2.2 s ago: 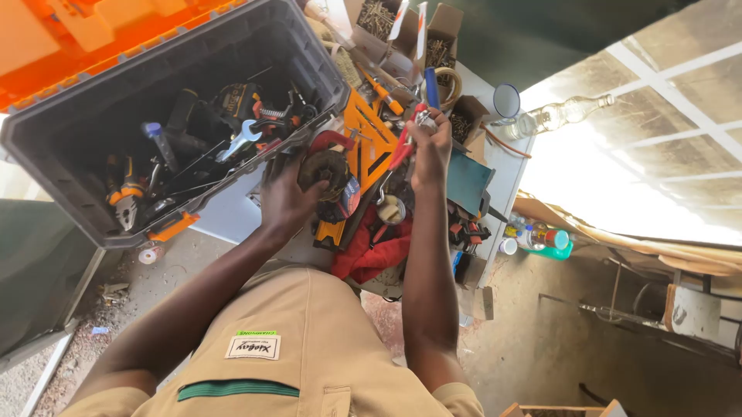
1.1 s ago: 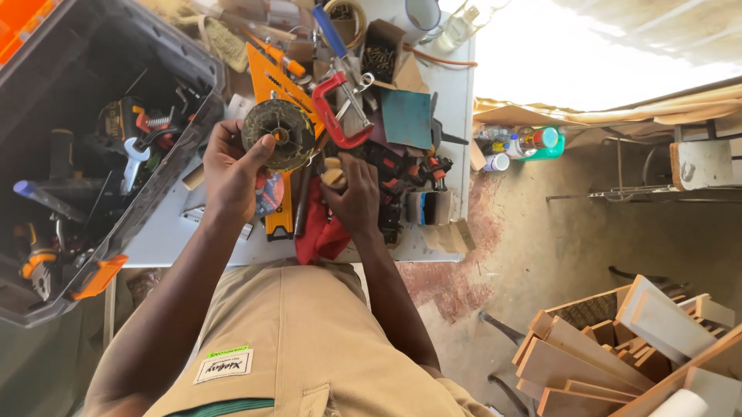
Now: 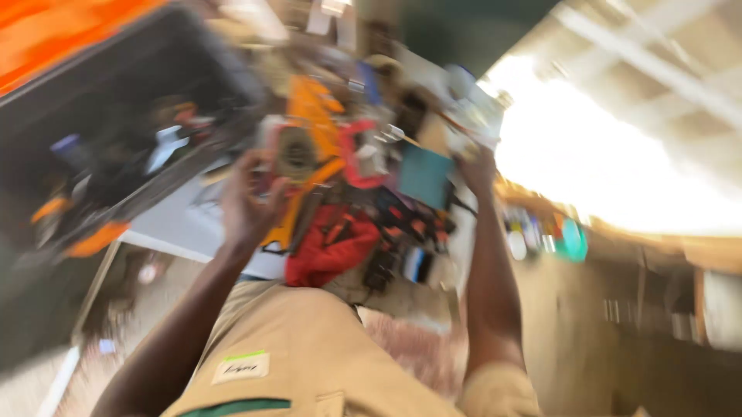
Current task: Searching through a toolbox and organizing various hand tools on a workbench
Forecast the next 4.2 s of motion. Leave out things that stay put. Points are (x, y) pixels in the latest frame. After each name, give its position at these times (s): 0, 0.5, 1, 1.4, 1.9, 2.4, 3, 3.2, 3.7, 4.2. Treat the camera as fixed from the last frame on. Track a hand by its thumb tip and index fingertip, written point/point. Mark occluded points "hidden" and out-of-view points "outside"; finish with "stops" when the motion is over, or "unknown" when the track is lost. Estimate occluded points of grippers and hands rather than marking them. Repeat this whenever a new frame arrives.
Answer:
blue-capped marker: (77, 156) (77, 156) (77, 156) (72, 144) (280, 175) hidden hidden hidden hidden hidden
orange-handled pliers: (50, 215) (50, 215) hidden hidden hidden hidden (261, 149) (316, 198) (335, 218) (322, 209)
black and yellow screwdriver: (107, 128) (107, 128) (107, 128) (107, 128) (107, 128) (81, 120) (279, 118) (316, 145) (378, 190) hidden
left hand: (287, 182)/(264, 157) (186, 204)/(178, 195) (54, 185)/(43, 172) outside (36, 160)/(13, 173) (65, 191)/(46, 160) (254, 219)/(246, 171) (275, 243)/(292, 193) (112, 172)/(84, 171) (130, 170)/(119, 150)
right hand: (450, 149)/(473, 144) (414, 178)/(448, 155) (61, 162)/(67, 132) (37, 164)/(39, 129) (306, 113)/(307, 123) (299, 182)/(342, 172) (267, 198)/(264, 174) (289, 188)/(290, 183) (326, 201)/(375, 222) (319, 192)/(362, 211)

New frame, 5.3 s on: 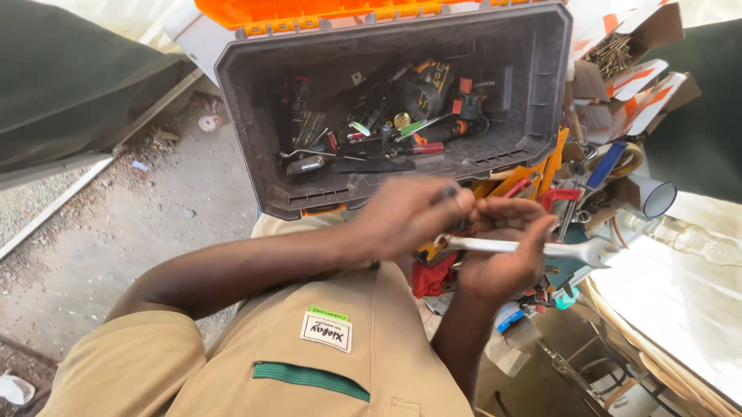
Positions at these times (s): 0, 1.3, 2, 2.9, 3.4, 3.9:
large silver wrench: (527, 248) (506, 251) (511, 255) stops
black notched metal plate: hidden hidden hidden hidden (412, 123) (441, 172)
left hand: (475, 196)/(454, 219) (360, 122)/(376, 74) (464, 171)/(463, 161) (404, 163)/(392, 131) (393, 155)/(402, 146) (472, 170)/(461, 172)
right hand: (555, 222)/(513, 205) (514, 248)/(536, 248) (509, 226)/(504, 216) (502, 238)/(523, 238) (529, 245)/(534, 243) (475, 181)/(455, 163)

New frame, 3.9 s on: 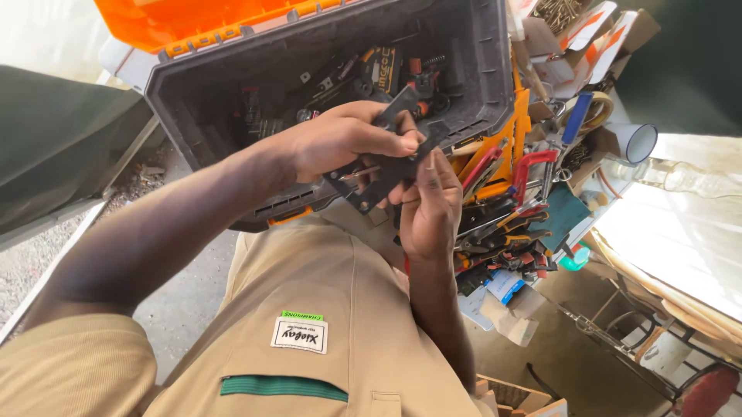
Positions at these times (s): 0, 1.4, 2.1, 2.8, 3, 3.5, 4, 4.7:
black notched metal plate: (388, 156) (483, 110) (477, 106) hidden hidden hidden hidden hidden
red-handled screwdriver: (384, 133) (384, 133) (380, 124) (152, 56) (111, 44) (157, 22) (401, 140) (449, 186)
silver socket wrench: hidden (307, 158) (308, 148) (180, 60) (145, 55) (210, 96) (445, 161) hidden
padlock-like metal tool: (266, 175) (266, 175) (266, 175) (266, 175) (265, 150) (417, 153) (437, 255) (513, 200)
left hand: (413, 149)/(403, 153) (354, 146)/(350, 146) (360, 146)/(364, 148) (118, 17)/(134, 8) (71, 12)/(107, 6) (180, 42)/(184, 31) (412, 157)/(424, 153) (454, 199)/(452, 191)
right hand: (427, 159)/(406, 144) (469, 109)/(482, 103) (464, 109)/(476, 105) (292, 179)/(275, 145) (271, 163)/(279, 155) (389, 159)/(413, 135) (405, 266)/(405, 249) (503, 202)/(526, 190)

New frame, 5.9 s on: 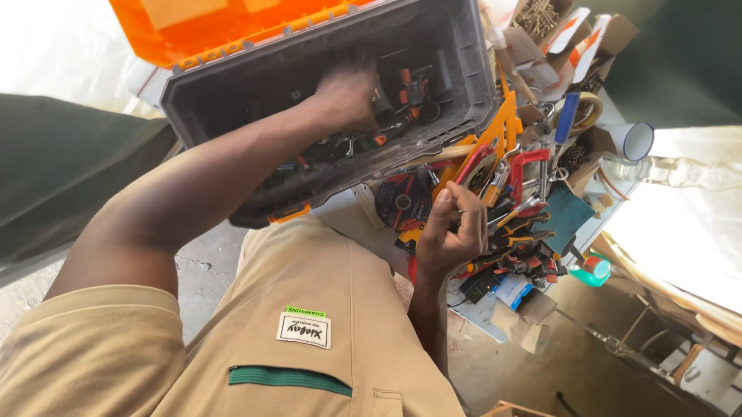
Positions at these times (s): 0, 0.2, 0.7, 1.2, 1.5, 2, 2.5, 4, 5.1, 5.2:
black and yellow tape measure: (373, 93) (379, 106) (398, 101) (427, 204) (410, 192) (406, 190) (393, 198) stops
black tape ring: hidden hidden (382, 153) (368, 176) (361, 188) (350, 207) stops
orange and black tool with spring: (412, 87) (412, 87) (412, 87) (412, 87) (412, 87) (412, 87) (444, 64) (389, 189) hidden hidden
black metal brackets: hidden hidden hidden hidden hidden hidden hidden (316, 148) (201, 78) (193, 73)
left hand: (375, 141)/(370, 64) (367, 132)/(386, 76) (413, 118)/(410, 85) (399, 208)/(434, 180) (415, 177)/(415, 168) (396, 103)/(399, 73) (451, 85)/(447, 62) (300, 153)/(304, 121) (219, 92)/(205, 82) (208, 87)/(194, 78)
right hand: (450, 193)/(451, 185) (455, 203)/(453, 196) (448, 212)/(443, 205) (422, 204)/(439, 201) (398, 195)/(426, 185) (413, 196)/(415, 193) (429, 201)/(431, 200) (374, 191)/(424, 176) (342, 109)/(324, 105) (342, 112)/(330, 108)

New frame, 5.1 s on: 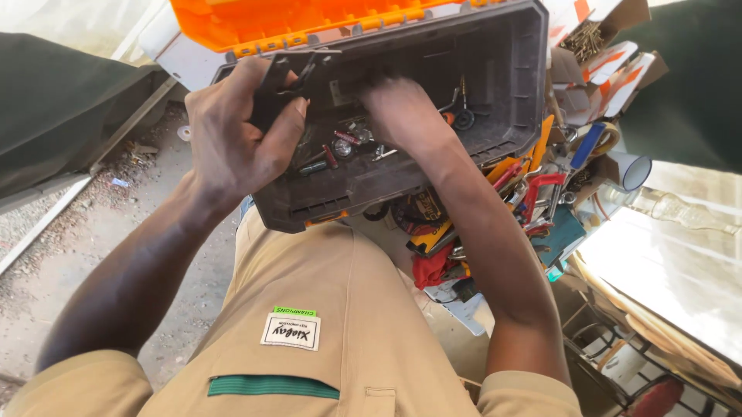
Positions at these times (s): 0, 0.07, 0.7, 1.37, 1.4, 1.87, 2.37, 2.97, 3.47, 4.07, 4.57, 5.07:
black metal brackets: (282, 83) (273, 77) (279, 81) (281, 78) (280, 78) (283, 78) (282, 77) (275, 87) (256, 74) (316, 146) (456, 196) hidden
bunch of metal tools with green tag: (401, 137) (401, 137) (401, 137) (386, 143) (385, 142) (382, 153) (370, 153) (505, 82) (635, 211) (556, 172) (549, 139) (549, 139)
orange and black screwdriver: (433, 135) (433, 135) (433, 135) (433, 135) (433, 135) (433, 135) (433, 135) (433, 135) (433, 135) (433, 135) (433, 135) (445, 116)
left hand: (300, 102)/(284, 88) (288, 95)/(272, 82) (290, 93)/(276, 89) (290, 90)/(280, 83) (289, 89)/(281, 83) (293, 87)/(281, 86) (294, 86)/(282, 82) (293, 94)/(276, 86) (269, 91)/(263, 77) (338, 133)/(332, 119) (453, 219)/(447, 198) (454, 130)/(445, 120)
right hand: (387, 109)/(367, 100) (385, 111)/(370, 103) (394, 115)/(379, 116) (390, 131)/(400, 127) (384, 133)/(396, 125) (384, 165)/(386, 138) (381, 160)/(389, 157) (484, 106)/(467, 110) (627, 231)/(614, 221) (556, 186)/(563, 179) (544, 198)/(564, 195) (533, 244)/(531, 237)

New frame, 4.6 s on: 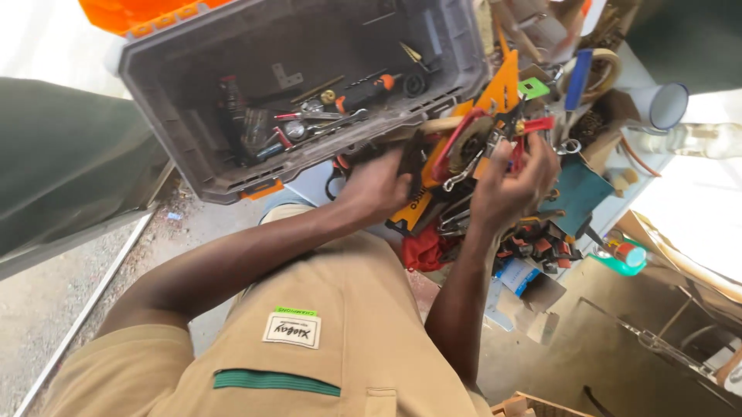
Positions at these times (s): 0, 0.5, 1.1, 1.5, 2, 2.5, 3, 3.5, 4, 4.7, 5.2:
orange and black screwdriver: (364, 93) (376, 75) (412, 69) (443, 182) (437, 203) (407, 176) (373, 157) (366, 153) stops
small silver wrenches: (325, 119) (325, 119) (325, 119) (325, 119) (325, 119) (325, 119) (346, 118) (345, 94) (438, 124) (417, 166) hidden
left hand: (410, 183)/(405, 164) (378, 84)/(368, 76) (395, 82)/(411, 64) (325, 80)/(325, 82) (346, 87)/(341, 82) (320, 108)/(315, 101) (328, 124)/(321, 119) (335, 107)/(322, 101) (418, 151)/(409, 140) (396, 189)/(400, 168) (382, 213)/(383, 207)
right hand: (508, 144)/(533, 137) (483, 189)/(486, 185) (415, 156)/(415, 141) (403, 156)/(398, 168) (407, 175)/(397, 166) (373, 178)/(387, 170) (366, 170)/(405, 134) (398, 182)/(402, 170) (399, 193)/(398, 183) (542, 164)/(540, 169) (541, 162)/(541, 174)

